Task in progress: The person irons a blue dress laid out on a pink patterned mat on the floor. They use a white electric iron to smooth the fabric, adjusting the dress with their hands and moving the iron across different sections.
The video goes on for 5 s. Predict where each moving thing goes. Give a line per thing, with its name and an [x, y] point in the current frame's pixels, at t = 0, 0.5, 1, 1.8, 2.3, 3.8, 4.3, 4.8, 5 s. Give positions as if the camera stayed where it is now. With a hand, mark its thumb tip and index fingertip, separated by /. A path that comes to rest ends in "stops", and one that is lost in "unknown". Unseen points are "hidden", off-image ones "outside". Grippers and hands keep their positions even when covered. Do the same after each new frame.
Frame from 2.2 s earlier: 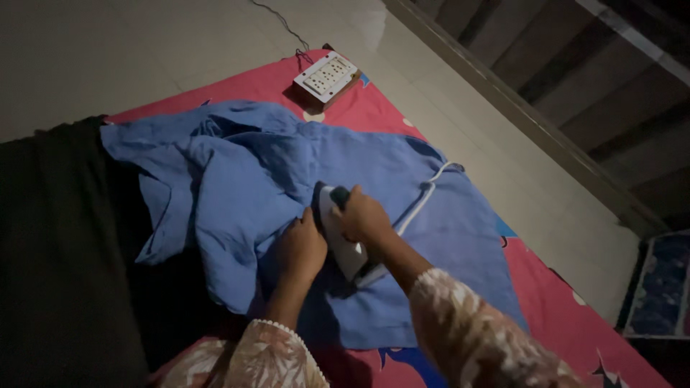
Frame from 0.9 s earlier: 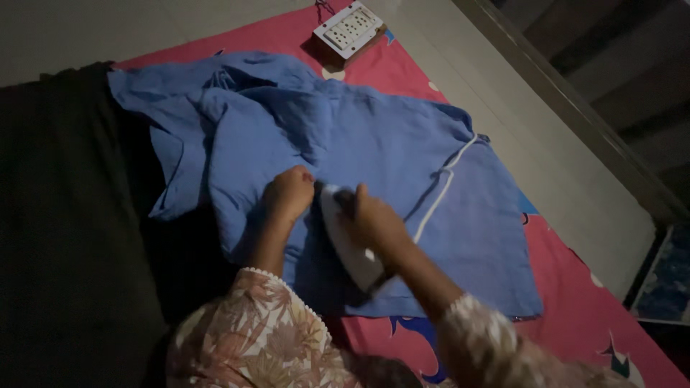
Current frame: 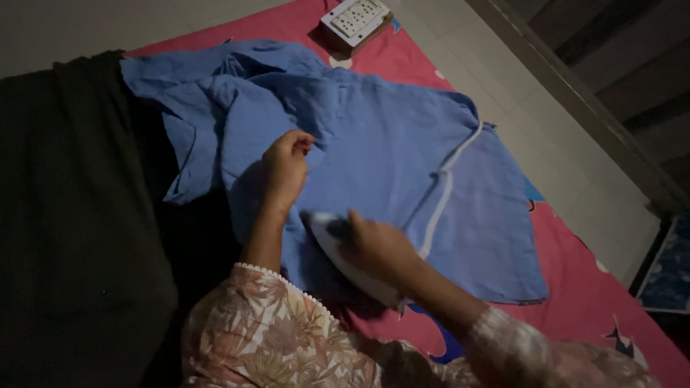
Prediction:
white electric iron: [356, 261] [338, 260] [385, 289] [344, 256] [361, 242] [358, 143] [367, 238] [328, 138] [329, 134]
blue dress: [336, 167] [329, 170] [335, 166] [344, 166] [331, 162] [323, 171] [336, 164] [330, 172] [332, 173]
left hand: [298, 145]/[309, 138] [306, 149]/[316, 145] [317, 159]/[321, 158] [320, 145]/[324, 144] [314, 132]/[316, 132] [281, 153]/[255, 120] [289, 146]/[258, 111] [299, 144]/[269, 112] [296, 145]/[270, 114]
right hand: [343, 247]/[354, 220] [323, 258]/[339, 236] [377, 300]/[384, 270] [319, 254]/[333, 226] [343, 240]/[357, 216] [340, 123]/[359, 103] [349, 232]/[361, 205] [309, 113]/[328, 90] [308, 114]/[327, 90]

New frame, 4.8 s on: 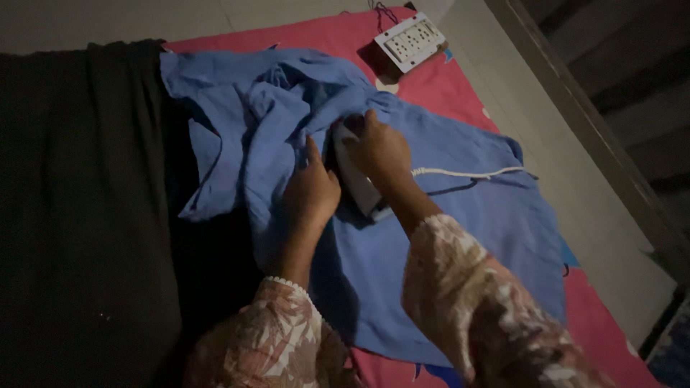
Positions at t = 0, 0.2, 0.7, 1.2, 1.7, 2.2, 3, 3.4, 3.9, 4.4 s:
white electric iron: [360, 169] [362, 165] [373, 274] [371, 152] [379, 218] [397, 196] [396, 194] [420, 204] [416, 128] [514, 169]
blue dress: [356, 205] [358, 206] [364, 197] [365, 201] [363, 193] [357, 190] [347, 187] stops
left hand: [330, 172]/[304, 134] [326, 173]/[304, 136] [324, 178]/[300, 140] [339, 173]/[321, 145] [319, 170]/[303, 165] [358, 198]/[357, 193] [352, 218]/[351, 207] [378, 208]/[381, 196] [391, 212]/[386, 181] [390, 216]/[383, 180]
right hand: [345, 141]/[369, 120] [344, 141]/[367, 119] [354, 261]/[373, 237] [352, 117]/[373, 105] [359, 201]/[374, 168] [383, 173]/[406, 156] [383, 178]/[403, 141] [408, 183]/[428, 166] [403, 111]/[420, 87] [506, 155]/[512, 138]

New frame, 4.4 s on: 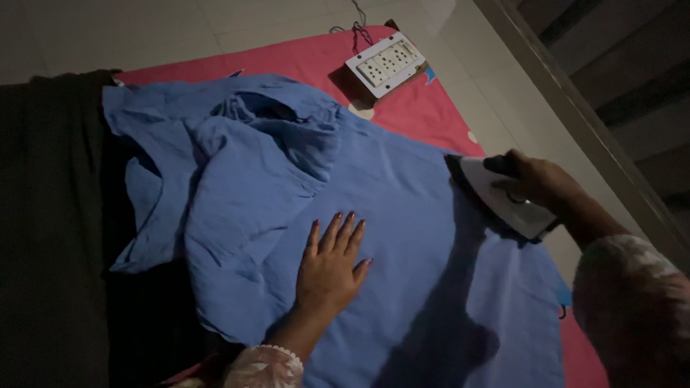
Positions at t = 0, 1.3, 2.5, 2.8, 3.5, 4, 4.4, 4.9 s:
white electric iron: [505, 196] [429, 159] [467, 349] [470, 221] [446, 355] [555, 334] [558, 288] [555, 352]
blue dress: [329, 221] [329, 221] [329, 221] [329, 221] [329, 221] [329, 221] [329, 221] [343, 231]
left hand: [370, 259]/[361, 219] [371, 259]/[361, 222] [372, 268]/[368, 228] [379, 265]/[374, 225] [375, 268]/[373, 234] [410, 321]/[415, 280] [405, 316]/[412, 276] outside
right hand: [495, 182]/[501, 163] [416, 151]/[421, 120] [455, 326]/[475, 307] [460, 197]/[485, 182] [434, 340]/[447, 310] [543, 304]/[571, 299] [553, 259]/[579, 254] [556, 328]/[588, 319]

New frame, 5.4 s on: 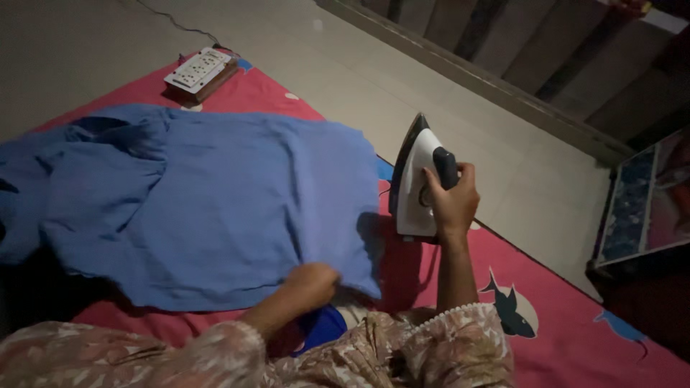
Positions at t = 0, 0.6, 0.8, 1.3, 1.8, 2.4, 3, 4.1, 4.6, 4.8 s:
white electric iron: [423, 181] [348, 234] [346, 227] [355, 170] [353, 225] [353, 194] [349, 240] [366, 209] [365, 218] [364, 199]
blue dress: [196, 205] [189, 220] [190, 222] [190, 222] [190, 222] [190, 222] [174, 225] [179, 220] [184, 223] [185, 225]
left hand: [332, 289]/[332, 286] [324, 288]/[319, 282] [323, 305]/[325, 283] [324, 309]/[328, 285] [327, 306]/[333, 274] [325, 299]/[331, 273] [361, 167]/[367, 164] [349, 159]/[345, 155] [335, 160]/[329, 161] [334, 161]/[328, 161]
right hand: [425, 170]/[453, 168] [337, 222]/[355, 204] [334, 214]/[347, 197] [342, 155]/[355, 139] [338, 218]/[352, 198] [336, 186]/[350, 166] [340, 222]/[364, 210] [361, 182]/[387, 189] [358, 194]/[382, 201] [357, 172]/[383, 175]

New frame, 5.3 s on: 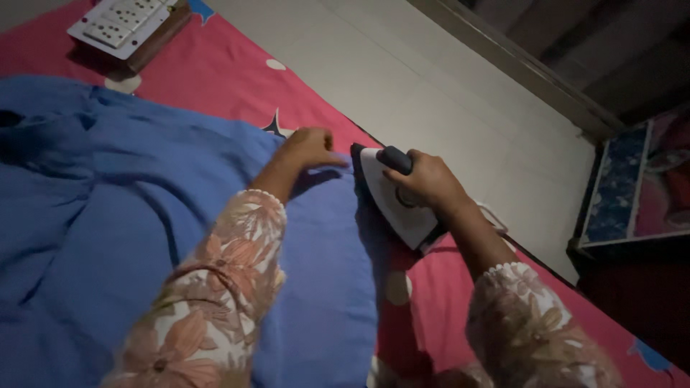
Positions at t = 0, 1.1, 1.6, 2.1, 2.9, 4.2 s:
white electric iron: [400, 197] [377, 180] [340, 174] [333, 171] [327, 170] [403, 226]
blue dress: [162, 226] [202, 230] [204, 232] [209, 232] [194, 235] [149, 233]
left hand: [343, 166]/[327, 148] [245, 129]/[239, 129] [239, 137]/[240, 130] [241, 142]/[243, 128] [192, 114]/[190, 99] [230, 237]/[216, 204]
right hand: [388, 173]/[409, 167] [378, 178]/[387, 162] [345, 170]/[355, 157] [338, 165]/[350, 154] [324, 166]/[337, 153] [390, 194]/[413, 201]

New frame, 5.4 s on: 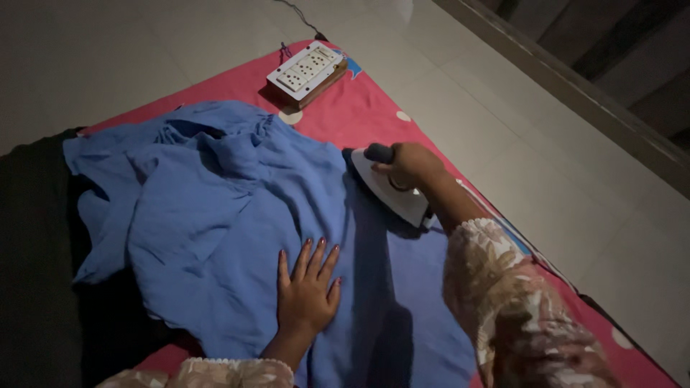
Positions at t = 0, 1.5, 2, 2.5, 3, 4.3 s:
white electric iron: [390, 188] [429, 228] [399, 133] [394, 149] stops
blue dress: [270, 237] [270, 237] [270, 237] [270, 237] [270, 237] [297, 270]
left hand: [337, 279]/[335, 246] [337, 280]/[332, 247] [345, 278]/[342, 245] [333, 282]/[331, 250] [335, 281]/[334, 248] [275, 309]/[241, 310]
right hand: [376, 170]/[395, 163] [415, 208]/[434, 205] [382, 163]/[384, 148] [530, 258]/[529, 241] [581, 272]/[589, 265] [508, 285]/[519, 286]

